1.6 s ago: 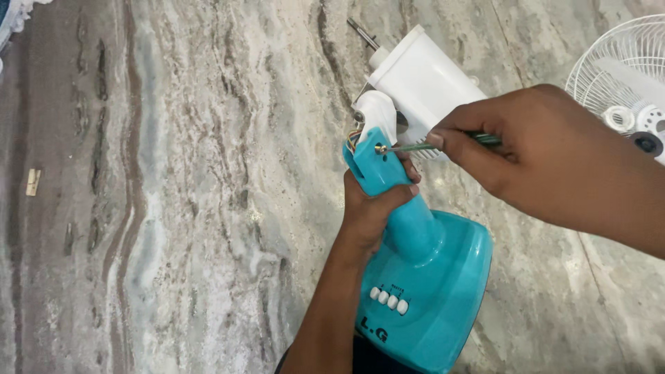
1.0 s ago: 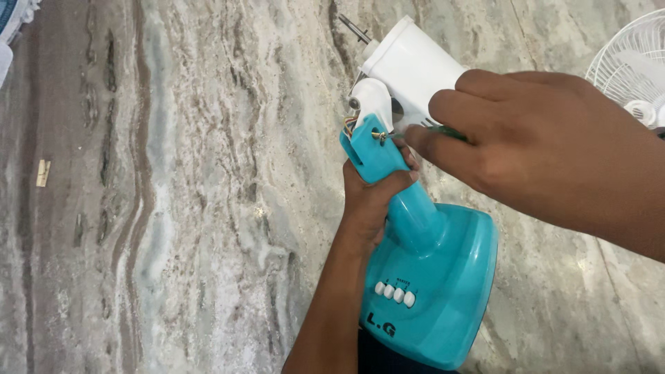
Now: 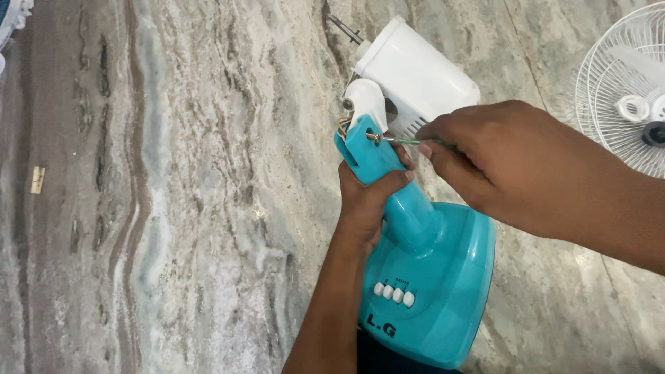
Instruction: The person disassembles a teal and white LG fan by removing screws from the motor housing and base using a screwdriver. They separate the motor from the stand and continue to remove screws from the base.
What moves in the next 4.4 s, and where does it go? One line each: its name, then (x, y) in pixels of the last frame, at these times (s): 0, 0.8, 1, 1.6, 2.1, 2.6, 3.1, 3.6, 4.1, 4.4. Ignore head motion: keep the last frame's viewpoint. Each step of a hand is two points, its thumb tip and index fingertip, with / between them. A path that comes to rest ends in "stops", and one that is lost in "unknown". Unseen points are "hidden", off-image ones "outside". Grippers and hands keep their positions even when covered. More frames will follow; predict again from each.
green-handled screwdriver: (428, 142) (428, 143) (416, 141) (425, 142) (421, 145) (444, 150) (412, 144) (422, 142) (419, 145) (410, 142)
right hand: (435, 157)/(437, 154) (432, 155)/(421, 144) (472, 164)/(425, 131) (469, 160)/(421, 132) (425, 174)/(433, 154) (458, 174)/(417, 145) (464, 168)/(439, 136) (445, 162)/(437, 137) (430, 169)/(437, 151) (449, 163)/(429, 139)

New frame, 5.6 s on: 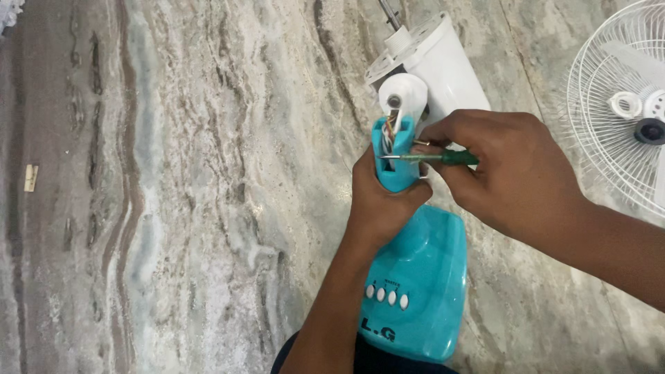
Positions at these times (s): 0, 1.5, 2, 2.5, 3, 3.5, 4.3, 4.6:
teal fan stand with base: (410, 260) (477, 249) (470, 240) (480, 244) stops
white fan motor housing: (431, 73) (394, 115) (381, 114) (390, 114) (387, 114) (388, 113) (390, 107) (387, 106)
green-handled screwdriver: (439, 158) (442, 136) (421, 149) (408, 145) (415, 150) (417, 150) (408, 130) (399, 127)
long metal screw: (421, 143) (365, 155) (355, 172) (365, 174) (360, 169) (361, 167) (364, 154) (366, 153)
left hand: (424, 183)/(420, 150) (411, 175)/(398, 158) (400, 176)/(396, 170) (398, 174)/(373, 174) (394, 174)/(363, 171) (393, 175)/(367, 169) (380, 165)/(370, 157) (382, 165)/(369, 157)
right hand: (442, 162)/(430, 143) (443, 149)/(441, 142) (424, 164)/(428, 138) (408, 150)/(405, 139) (419, 150)/(415, 141) (422, 148)/(418, 141) (425, 132)/(422, 119) (418, 123)/(411, 114)

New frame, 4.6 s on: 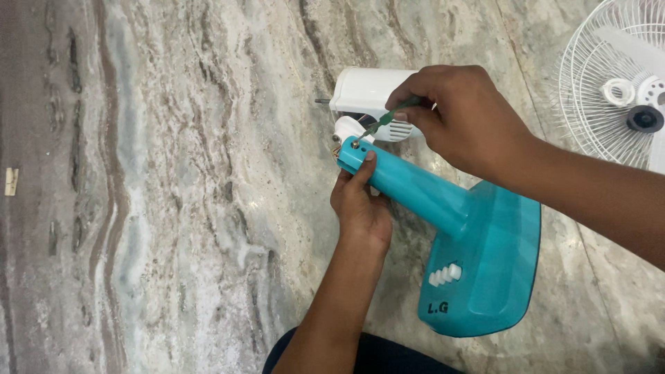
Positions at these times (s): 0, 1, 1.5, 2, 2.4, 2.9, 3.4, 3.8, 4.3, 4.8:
teal fan stand with base: (465, 234) (464, 232) (465, 233) (464, 237) (462, 236) (465, 233) (446, 240) (444, 240) (448, 244) (440, 245)
white fan motor housing: (376, 96) (365, 99) (366, 100) (365, 102) (381, 93) (364, 104) (384, 111) (382, 111) (380, 109) (377, 83)
green-handled screwdriver: (387, 118) (371, 116) (376, 120) (388, 94) (361, 129) (382, 84) (618, 128) (554, 159) (557, 151) (523, 152)
long metal screw: (355, 144) (352, 146) (354, 146) (354, 145) (353, 133) (352, 115) (572, 126) (534, 163) (527, 170) (527, 170)
left hand: (372, 157)/(359, 148) (373, 159)/(359, 149) (373, 158)/(361, 150) (373, 157)/(359, 148) (371, 158)/(359, 146) (376, 159)/(358, 149) (379, 161)/(351, 165) (382, 159)/(357, 156) (391, 165)/(378, 162) (386, 159)/(376, 151)
right hand: (407, 114)/(399, 104) (388, 105)/(377, 102) (390, 109)/(378, 104) (375, 113)/(369, 105) (360, 147)/(364, 140) (365, 110)/(368, 95) (571, 135)/(577, 128) (536, 170)/(532, 160) (531, 155)/(528, 148) (490, 156)/(486, 148)

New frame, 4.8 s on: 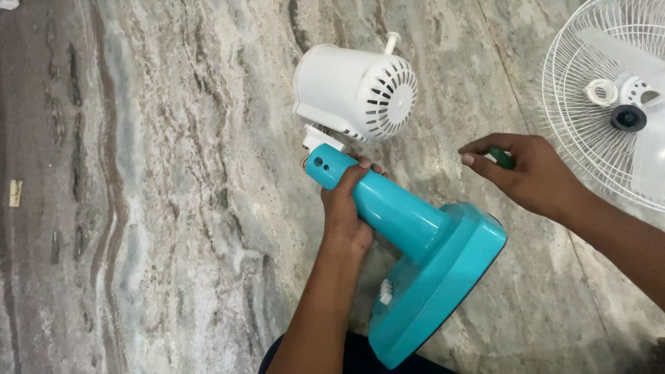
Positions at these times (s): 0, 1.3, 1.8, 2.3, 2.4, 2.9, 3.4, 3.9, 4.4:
teal fan stand with base: (421, 249) (324, 252) (304, 258) (272, 261) (274, 261) (310, 214) (385, 240) (383, 250) (374, 241)
white fan motor housing: (355, 93) (483, 73) (492, 86) (504, 83) (491, 71) (444, 130) (428, 163) (429, 141) (426, 143)
green-handled screwdriver: (500, 157) (600, 129) (612, 126) (618, 122) (601, 113) (485, 159) (485, 174) (490, 144) (475, 184)
left hand: (366, 166)/(357, 159) (379, 203)/(373, 178) (365, 236)/(373, 205) (405, 202)/(394, 166) (402, 181)/(387, 153) (416, 168)/(393, 139) (418, 171)/(397, 146) (388, 142)/(369, 116) (362, 135)/(342, 91)
right hand: (468, 162)/(465, 153) (510, 169)/(557, 25) (522, 181)/(537, 33) (532, 174)/(552, 34) (530, 162)/(550, 42) (449, 169)/(459, 120) (441, 173)/(437, 139) (451, 155)/(459, 110) (457, 207)/(435, 161)

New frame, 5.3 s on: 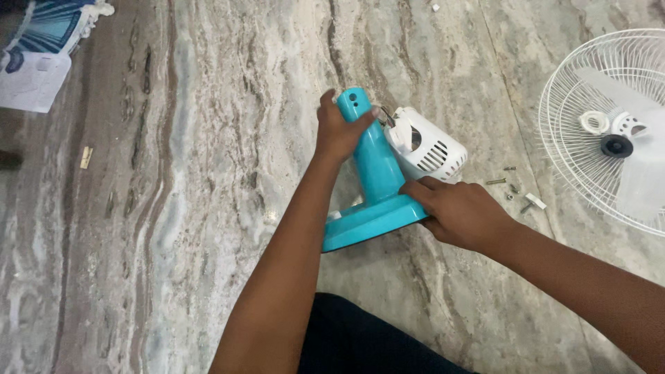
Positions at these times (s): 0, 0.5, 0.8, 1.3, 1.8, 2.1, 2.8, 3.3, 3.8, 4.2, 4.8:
teal fan stand with base: (378, 192) (398, 178) (400, 173) (372, 166) (405, 211) (400, 220) (422, 205) (431, 199) (419, 187) (415, 183) (425, 205)
white fan motor housing: (426, 146) (426, 146) (426, 146) (426, 146) (443, 154) (431, 126) (402, 110) (399, 109) (378, 94) (376, 92) (358, 112)
green-handled screwdriver: hidden hidden hidden (512, 163) (439, 183) (441, 153) (535, 165) (513, 194) (487, 187) (483, 189) outside
left hand: (381, 114)/(332, 86) (396, 235)/(391, 205) (397, 216)/(381, 181) (358, 220)/(358, 185) (371, 271)/(367, 236) (357, 269)/(353, 239) (371, 196)/(372, 190) (382, 195)/(380, 194) (390, 199)/(381, 195) (388, 197)/(379, 192) (405, 221)/(389, 217)
right hand: (421, 223)/(406, 193) (439, 220)/(424, 180) (452, 237)/(437, 203) (502, 168)/(485, 163) (431, 188)/(424, 178) (432, 158)/(428, 147) (527, 152)/(513, 146) (516, 178)/(508, 185) (489, 181)/(482, 177) (488, 188)/(478, 182) outside

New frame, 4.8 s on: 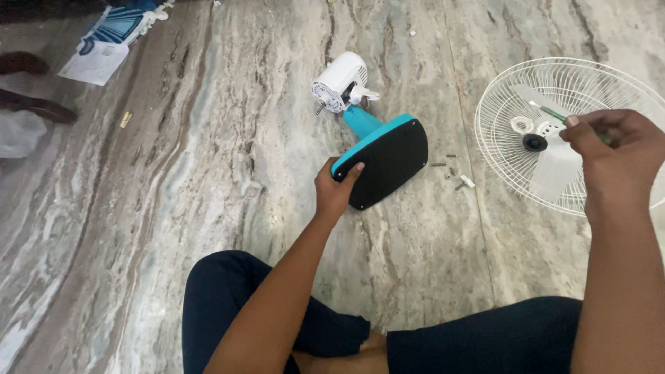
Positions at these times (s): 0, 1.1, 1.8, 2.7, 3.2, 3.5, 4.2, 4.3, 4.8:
teal fan stand with base: (379, 156) (367, 178) (373, 175) (393, 158) (409, 156) (394, 184) (383, 163) stops
white fan motor housing: (341, 82) (375, 71) stops
green-handled screwdriver: (566, 121) (431, 176) (430, 158) (428, 158) (424, 157) (432, 157) (431, 144) (436, 136) (440, 140)
left hand: (361, 165)/(351, 164) (341, 207)/(337, 203) (361, 206)/(328, 174) (382, 194)/(356, 159) (408, 155)/(379, 115) (410, 166)/(403, 122) (402, 144)/(391, 113) (403, 145)/(391, 117) (403, 147)/(393, 121)
right hand: (566, 129)/(572, 129) (429, 181)/(429, 170) (430, 167)/(430, 156) (421, 159)/(424, 154) (422, 160)/(422, 154) (428, 158)/(427, 153) (432, 144)/(428, 142) (438, 135)/(431, 136) (434, 136)/(432, 138)

